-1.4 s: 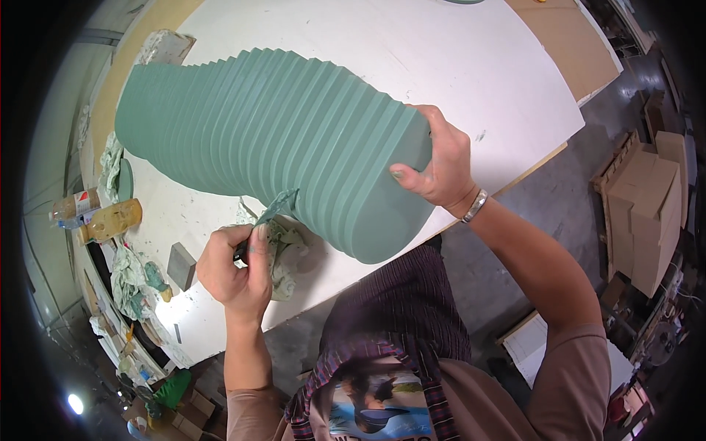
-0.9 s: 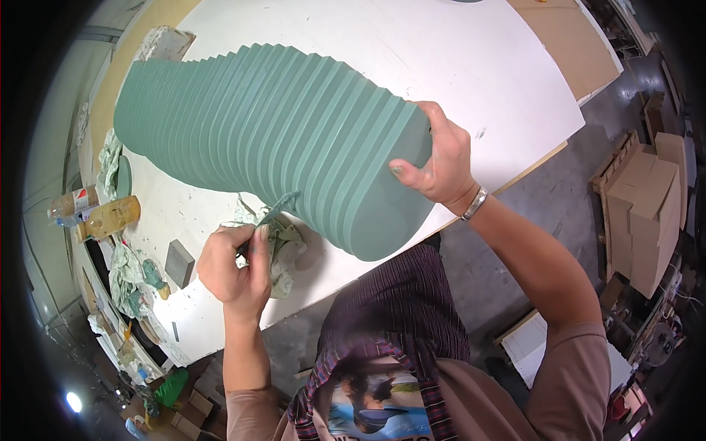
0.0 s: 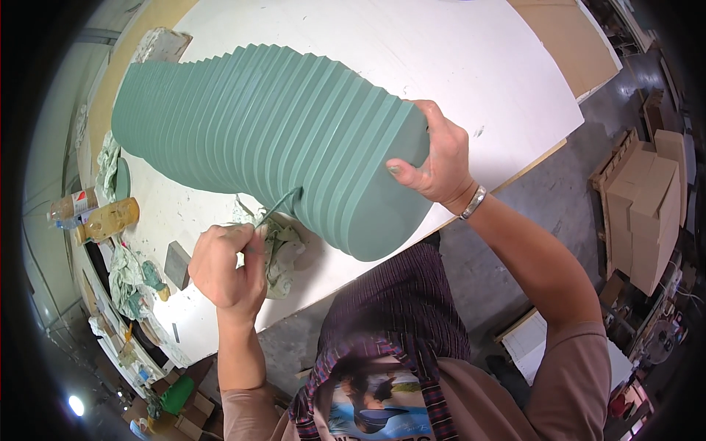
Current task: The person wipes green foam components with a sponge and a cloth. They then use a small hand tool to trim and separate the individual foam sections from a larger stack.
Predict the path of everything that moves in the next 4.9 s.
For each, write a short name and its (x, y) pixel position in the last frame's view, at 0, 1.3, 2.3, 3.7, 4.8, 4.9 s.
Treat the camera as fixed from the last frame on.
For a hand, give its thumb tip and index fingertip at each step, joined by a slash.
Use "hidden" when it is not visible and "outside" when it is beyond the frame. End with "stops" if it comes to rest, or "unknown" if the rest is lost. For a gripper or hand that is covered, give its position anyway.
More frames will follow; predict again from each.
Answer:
large ribbed stack of green foam pieces: hidden (271, 133) (268, 132) (257, 131) (252, 116) (256, 113)
small green-coated hand tool: (263, 222) (263, 186) (286, 194) (335, 251) (256, 244) (239, 235)
left hand: (250, 222)/(247, 231) (260, 188)/(251, 199) (280, 197)/(270, 210) (331, 257)/(332, 254) (257, 253)/(258, 253) (240, 244)/(240, 243)

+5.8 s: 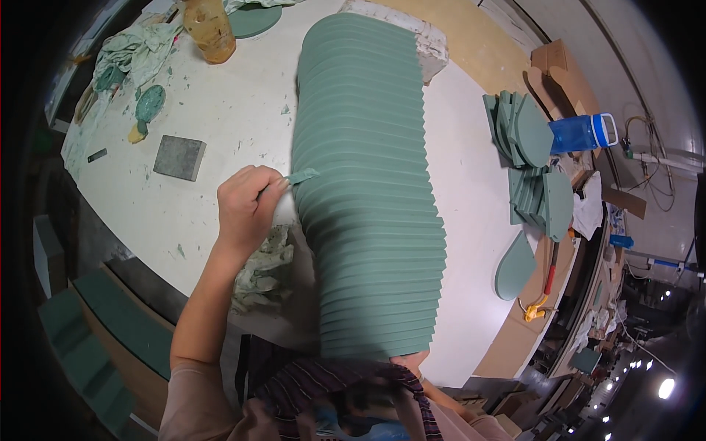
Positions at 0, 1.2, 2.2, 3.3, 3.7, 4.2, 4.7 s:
large ribbed stack of green foam pieces: (364, 182) (362, 181) (358, 188) (350, 187) stops
small green-coated hand tool: (289, 181) (286, 180) (356, 152) (372, 146) (377, 144) (405, 152) (336, 139)
left hand: (282, 180)/(277, 185) (278, 179)/(276, 186) (351, 146)/(344, 145) (365, 139)/(356, 136) (370, 138)/(361, 136) (398, 145)/(392, 142) (330, 129)/(321, 127)
right hand: (377, 347)/(400, 329) (375, 357)/(400, 329) (371, 353)/(400, 316) (375, 359)/(405, 312) stops

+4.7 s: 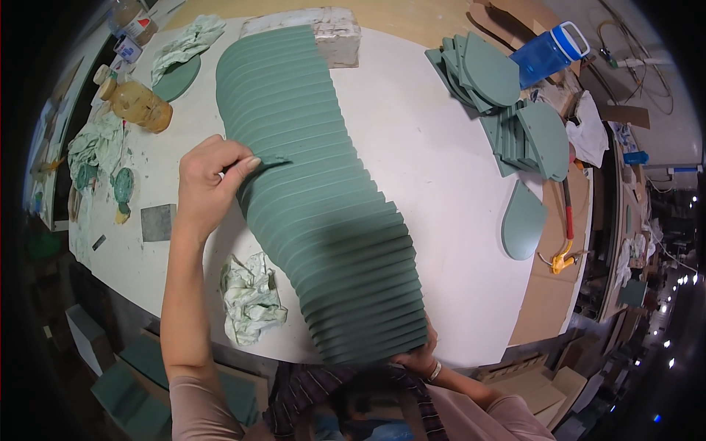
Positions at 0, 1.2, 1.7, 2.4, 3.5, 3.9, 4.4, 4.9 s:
small green-coated hand tool: (261, 164) (277, 162) (272, 166) hidden (273, 160) (281, 180) (296, 181) (278, 174)
left hand: (250, 158)/(244, 159) (271, 160)/(262, 160) (265, 164)/(258, 162) unknown

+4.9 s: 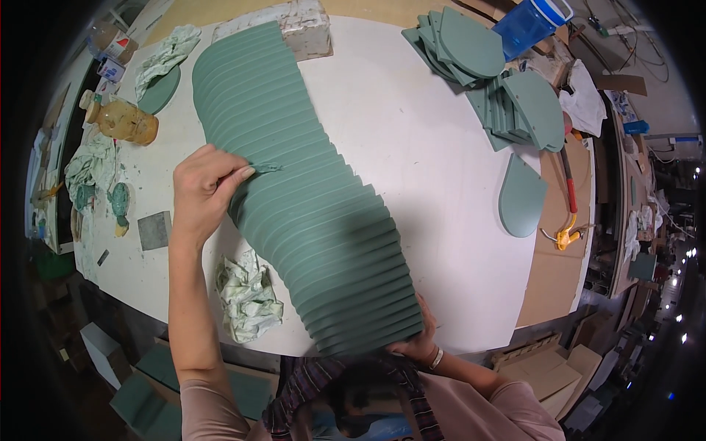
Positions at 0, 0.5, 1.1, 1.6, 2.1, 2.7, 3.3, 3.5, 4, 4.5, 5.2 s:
small green-coated hand tool: (256, 170) (248, 171) (251, 168) (256, 166) (263, 167) (242, 172) (231, 178) (235, 178) (226, 185) (263, 181) (287, 174)
left hand: (248, 171)/(243, 170) (239, 172)/(234, 171) (242, 167)/(237, 169) (247, 167)/(245, 166) (257, 167)/(252, 164) (234, 173)/(230, 174) (226, 180)/(220, 180) (230, 181)/(223, 181) (218, 185)/(216, 186) (254, 183)/(251, 181) (278, 174)/(270, 173)

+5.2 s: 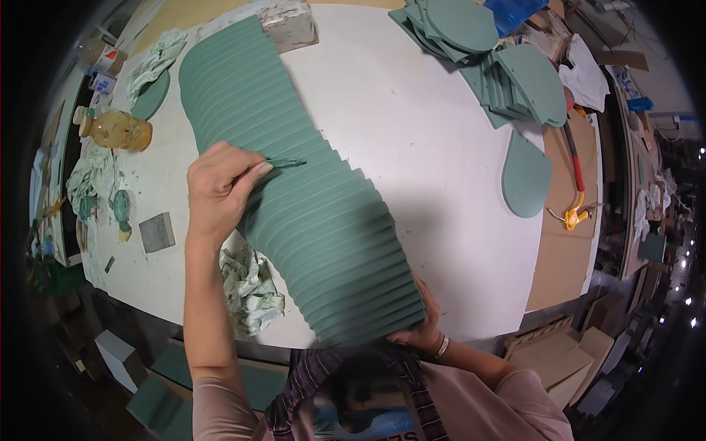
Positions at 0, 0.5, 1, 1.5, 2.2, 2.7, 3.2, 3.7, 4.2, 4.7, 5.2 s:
small green-coated hand tool: (275, 164) (285, 152) (280, 160) (218, 246) (249, 235) (228, 217) (228, 216) (214, 203) (212, 196) stops
left hand: (266, 165)/(258, 165) (277, 151)/(270, 151) (267, 160)/(262, 161) (216, 253)/(224, 246) (248, 242)/(254, 234) (228, 223)/(231, 219) (227, 221)/(230, 215) (211, 205)/(218, 203) (208, 199)/(208, 200) stops
right hand: (382, 338)/(409, 271) (381, 336)/(409, 270) (381, 336)/(409, 270) (447, 252)/(428, 203) (360, 191)/(365, 158) (343, 147)/(343, 135) (331, 153)/(329, 140) (303, 173)/(315, 113) (309, 176)/(316, 115) (312, 178)/(317, 115) (314, 181)/(314, 116)

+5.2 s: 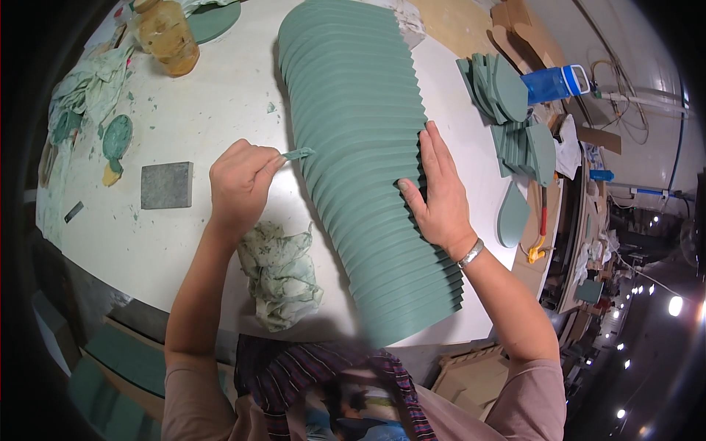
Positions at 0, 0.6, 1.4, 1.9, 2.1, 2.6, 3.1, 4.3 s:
small green-coated hand tool: (285, 158) (284, 156) (274, 127) (273, 124) (270, 115) (276, 102) (278, 105) (100, 167)
left hand: (275, 158)/(273, 160) (273, 159)/(273, 159) (268, 130)/(267, 131) (263, 127)/(265, 129) (261, 118)/(263, 120) (268, 104)/(270, 106) (270, 107)/(272, 110) (135, 161)/(134, 147)

